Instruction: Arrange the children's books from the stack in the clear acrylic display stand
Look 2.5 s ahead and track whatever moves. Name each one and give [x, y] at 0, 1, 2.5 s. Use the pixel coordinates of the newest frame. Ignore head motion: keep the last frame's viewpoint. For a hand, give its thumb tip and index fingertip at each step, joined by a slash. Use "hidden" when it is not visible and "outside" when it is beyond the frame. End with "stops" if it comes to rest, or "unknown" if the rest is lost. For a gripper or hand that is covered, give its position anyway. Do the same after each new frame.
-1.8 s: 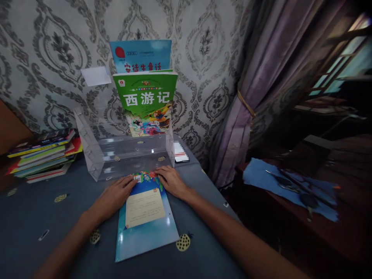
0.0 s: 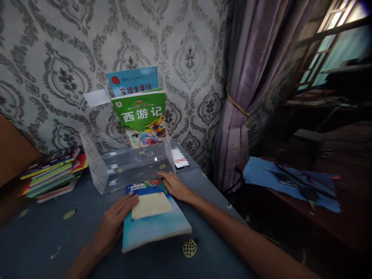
blue carp storybook: [152, 209] [138, 166] [137, 164]
left hand: [129, 214]/[138, 199] [127, 177]/[124, 170] [132, 180]/[127, 170]
right hand: [164, 181]/[155, 175] [160, 179]/[158, 178] [159, 180]/[160, 183]

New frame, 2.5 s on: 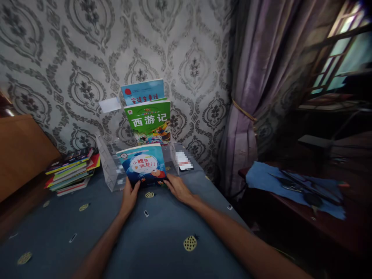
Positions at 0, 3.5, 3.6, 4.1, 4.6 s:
blue carp storybook: [144, 165] [148, 120] [150, 122] [151, 127] [151, 127]
left hand: [139, 179]/[135, 170] [137, 134]/[136, 131] [137, 135]/[137, 133] [139, 138]/[135, 139] [139, 138]/[135, 140]
right hand: [164, 181]/[165, 184] [166, 133]/[166, 132] [167, 133]/[166, 132] [169, 130]/[167, 122] [170, 133]/[165, 124]

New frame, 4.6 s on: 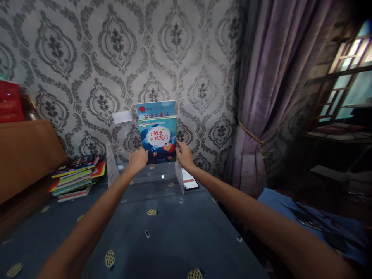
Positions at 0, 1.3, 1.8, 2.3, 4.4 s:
left hand: [146, 151]/[142, 152] [144, 149]/[142, 148] [142, 151]/[142, 146] [140, 186]/[147, 180] [99, 209]/[113, 211]

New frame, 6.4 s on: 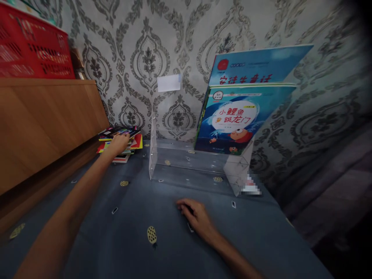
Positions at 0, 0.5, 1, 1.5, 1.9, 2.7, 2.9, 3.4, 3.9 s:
dark military sports book: [119, 134] [118, 146] [117, 173] [118, 192] [119, 209] [196, 246] [206, 246] [208, 246] [210, 249]
left hand: [126, 140]/[128, 137] [112, 165]/[121, 153] [104, 198]/[119, 182] [118, 178]/[118, 171] [124, 190]/[126, 181] [190, 214]/[189, 199] [197, 211]/[197, 199] [186, 204]/[192, 197] [193, 212]/[198, 205]
right hand: [181, 205]/[174, 206] [181, 206]/[173, 206] [181, 207]/[173, 206] [181, 208]/[173, 207] [181, 208]/[173, 205] [212, 206]/[203, 202] [221, 210]/[211, 205] [219, 212]/[209, 206] [209, 218]/[199, 208]

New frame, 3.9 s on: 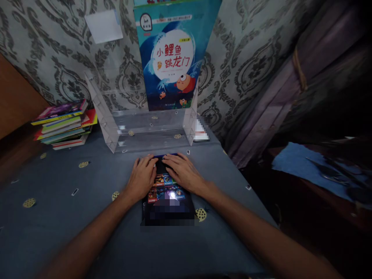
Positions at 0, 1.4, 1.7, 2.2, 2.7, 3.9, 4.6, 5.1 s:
dark military sports book: [166, 188] [152, 191] [152, 190] [152, 189] [153, 190] [154, 184] stops
left hand: [154, 167]/[159, 161] [189, 183]/[184, 174] [185, 180]/[182, 177] [185, 177]/[180, 177] [184, 180]/[180, 176] [160, 223]/[167, 191] [149, 214]/[158, 203] [151, 219]/[159, 204]
right hand: [167, 167]/[159, 162] [187, 153]/[181, 157] [187, 153]/[182, 159] [189, 151]/[183, 154] [182, 162]/[189, 172] [179, 163]/[175, 164] [162, 193]/[158, 184] [159, 223]/[151, 190]

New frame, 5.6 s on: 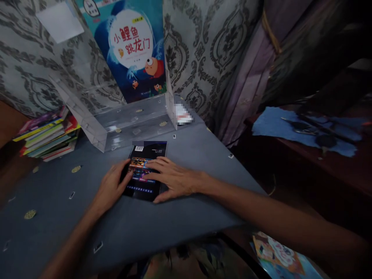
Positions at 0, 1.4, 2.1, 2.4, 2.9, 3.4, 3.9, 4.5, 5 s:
dark military sports book: [146, 170] [144, 154] [134, 156] [143, 167] [142, 169] [147, 171] [142, 172] stops
left hand: [132, 171]/[132, 159] [132, 143]/[129, 136] [121, 155]/[124, 149] [133, 173]/[136, 156] [117, 162]/[126, 156] [142, 155]/[146, 150] [167, 167]/[161, 158] [163, 162]/[160, 162] [165, 162]/[160, 162]
right hand: [153, 203]/[142, 179] [162, 148]/[161, 145] [164, 151]/[152, 146] [169, 153]/[156, 151] [167, 159]/[157, 157] [173, 151]/[159, 145] [175, 149]/[160, 141] [176, 144]/[163, 137] [177, 147]/[163, 143]

